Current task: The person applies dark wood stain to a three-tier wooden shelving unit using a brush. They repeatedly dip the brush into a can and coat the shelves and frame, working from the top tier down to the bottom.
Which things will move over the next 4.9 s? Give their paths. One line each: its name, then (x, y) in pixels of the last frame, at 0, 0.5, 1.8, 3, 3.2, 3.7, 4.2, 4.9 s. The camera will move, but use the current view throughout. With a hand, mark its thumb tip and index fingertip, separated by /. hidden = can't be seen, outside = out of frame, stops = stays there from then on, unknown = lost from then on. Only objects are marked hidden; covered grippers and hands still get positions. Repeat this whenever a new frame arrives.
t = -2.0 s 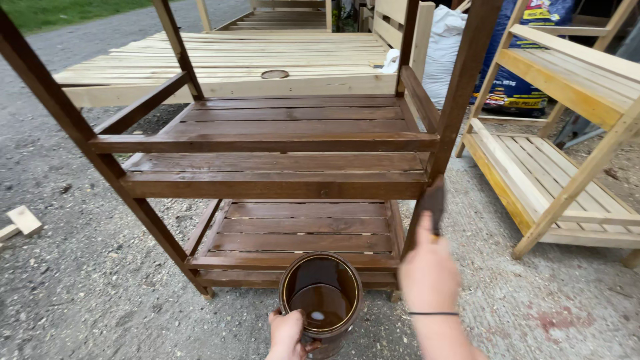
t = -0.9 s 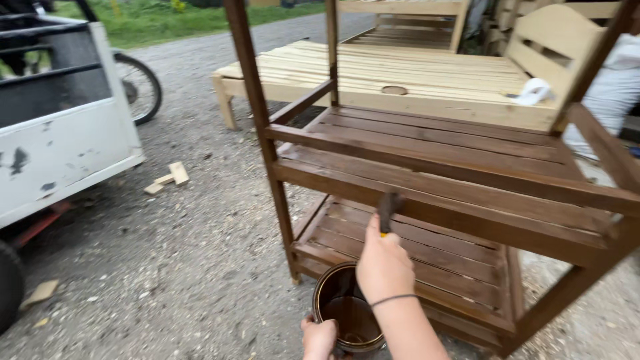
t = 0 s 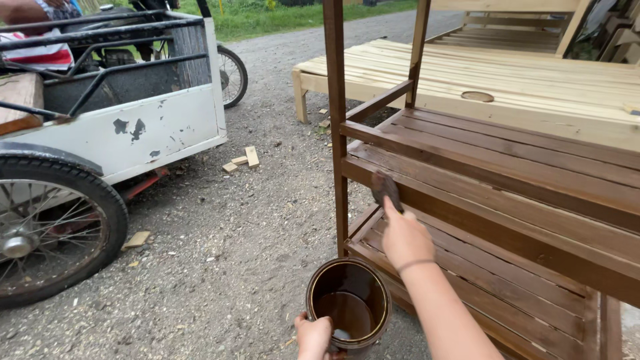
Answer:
open can of dark wood stain: (348, 305) (382, 314) (394, 339) (386, 297) (387, 294) (375, 287) (367, 261) (351, 234)
paintbrush with yellow handle: (388, 195) (569, 282) (366, 324) (395, 288) (387, 284) (373, 275) (388, 265) (364, 168)
left hand: (330, 318)/(306, 307) (361, 327)/(341, 311) (363, 351)/(341, 323) (363, 313)/(343, 294) (364, 308)/(345, 292) (355, 297)/(333, 282) (346, 269)/(326, 256) (332, 232)/(326, 229)
right hand: (393, 229)/(385, 200) (578, 349)/(575, 296) (378, 332)/(374, 330) (417, 312)/(417, 294) (412, 307)/(412, 286) (403, 294)/(399, 278) (417, 293)/(407, 261) (377, 197)/(376, 171)

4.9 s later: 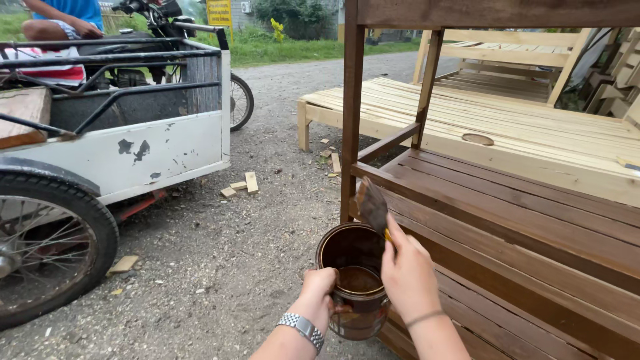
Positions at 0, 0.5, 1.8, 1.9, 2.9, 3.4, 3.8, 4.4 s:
open can of dark wood stain: (355, 277) (378, 299) outside outside outside outside outside outside
paintbrush with yellow handle: (375, 212) (445, 225) outside outside outside outside outside outside
left hand: (336, 273)/(328, 269) (356, 295)/(347, 287) outside outside outside outside outside outside
right hand: (388, 243)/(387, 216) (458, 263)/(455, 232) outside outside outside outside outside outside

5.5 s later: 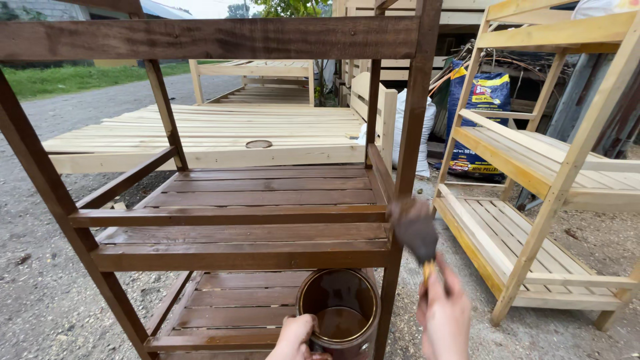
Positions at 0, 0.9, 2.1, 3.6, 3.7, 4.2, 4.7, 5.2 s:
open can of dark wood stain: (338, 312) (321, 317) (192, 307) (283, 329) (288, 329) (270, 337) (239, 343) (204, 358)
paintbrush with yellow handle: (419, 237) (432, 255) (39, 234) (361, 202) (373, 200) (277, 258) (122, 268) (304, 278)
left hand: (314, 320)/(308, 317) (300, 325)/(291, 321) (142, 314)/(136, 304) (261, 335)/(249, 331) (266, 333)/(253, 330) (246, 347)/(232, 344) outside/(186, 352) outside/(167, 352)
right hand: (429, 274)/(435, 254) (443, 306)/(450, 276) (46, 254)/(60, 228) (383, 184)/(386, 185) (395, 183)/(397, 183) (305, 267)/(310, 245) (138, 293)/(142, 280) (318, 311)/(327, 300)

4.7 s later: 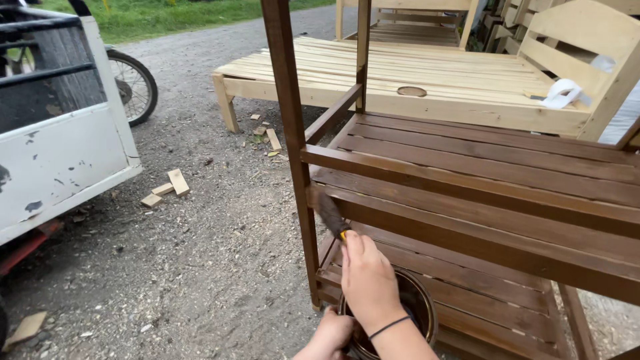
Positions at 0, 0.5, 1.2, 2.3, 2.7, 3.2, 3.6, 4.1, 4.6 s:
open can of dark wood stain: (405, 315) (374, 319) (389, 306) (423, 323) (420, 322) (385, 305) (346, 305) (312, 308) (324, 306)
paintbrush with yellow handle: (331, 215) (539, 292) (436, 283) (502, 250) outside (431, 219) (321, 188) (315, 226) (395, 241)
left hand: (358, 319)/(347, 300) (342, 317)/(335, 295) (366, 304)/(361, 295) (400, 327)/(387, 313) (394, 330)/(375, 313) (366, 320)/(344, 301) (333, 316)/(312, 300) (294, 325)/(271, 315) (305, 327)/(283, 316)
right hand: (346, 247)/(349, 233) (568, 347)/(584, 337) (426, 328)/(441, 321) (527, 298)/(517, 282) outside (425, 251)/(423, 250) (320, 215)/(319, 212) (327, 255)/(332, 235) (411, 278)/(419, 249)

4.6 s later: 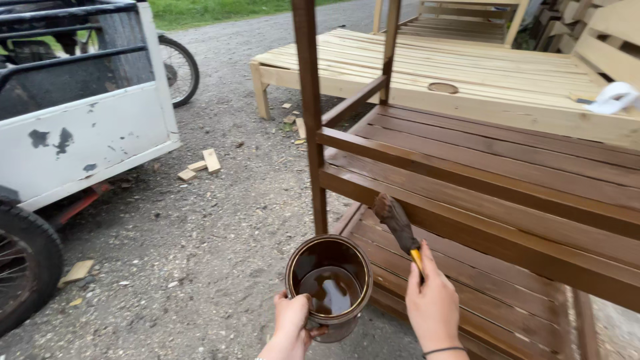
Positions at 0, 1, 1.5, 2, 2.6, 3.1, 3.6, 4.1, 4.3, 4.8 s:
open can of dark wood stain: (329, 285) (459, 336) (415, 339) (341, 331) (297, 319) (284, 300) (278, 293) (282, 292) (290, 294) (281, 294)
paintbrush with yellow handle: (401, 229) outside outside (400, 340) (423, 306) (379, 284) (330, 260) (353, 297) (400, 326) (383, 327)
left hand: (309, 300)/(291, 289) (433, 345)/(411, 324) (390, 355)/(367, 333) (321, 346)/(309, 333) (277, 335)/(266, 322) (267, 315)/(252, 306) (260, 305)/(244, 298) (268, 305)/(256, 296) (274, 308)/(260, 297) (264, 307)/(255, 298)
right hand: (413, 265)/(424, 239) outside outside (421, 357)/(418, 354) (416, 323)/(419, 329) (375, 296)/(376, 302) (331, 278)/(335, 280) (356, 302)/(353, 309) (406, 340)/(410, 346) (358, 331)/(374, 335)

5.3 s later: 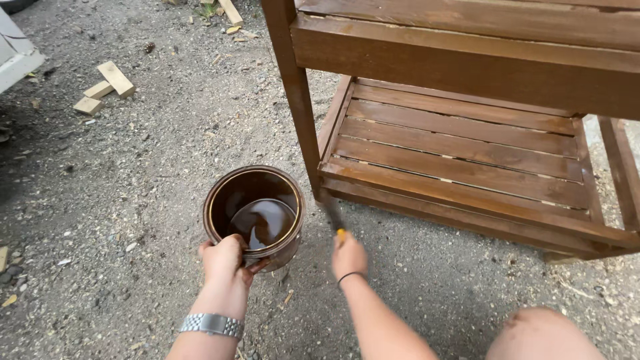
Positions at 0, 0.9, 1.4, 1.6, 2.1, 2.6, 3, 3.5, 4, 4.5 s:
open can of dark wood stain: (255, 216) (297, 216) (334, 220) (337, 221) (369, 227) (396, 237) (400, 236) (419, 243) (424, 239) (411, 232)
paintbrush with yellow handle: (334, 215) (378, 230) (558, 281) (520, 261) (536, 269) (535, 269) (539, 273) (586, 293) (589, 278) (585, 282)
left hand: (241, 242)/(216, 235) (282, 238)/(263, 227) (322, 240)/(297, 227) (324, 243)/(299, 229) (356, 248)/(338, 233) (381, 259)/(368, 250) (383, 259)/(374, 248) (408, 271)/(389, 256) (408, 265)/(374, 244) (395, 256)/(358, 238)
right hand: (335, 232)/(341, 234) (378, 249)/(383, 248) (535, 281)/(538, 288) (500, 258)/(506, 262) (532, 278)/(537, 281) (521, 286)/(530, 284) (533, 278)/(531, 281) (563, 288)/(567, 295) (569, 286)/(577, 293) (563, 278)/(559, 284)

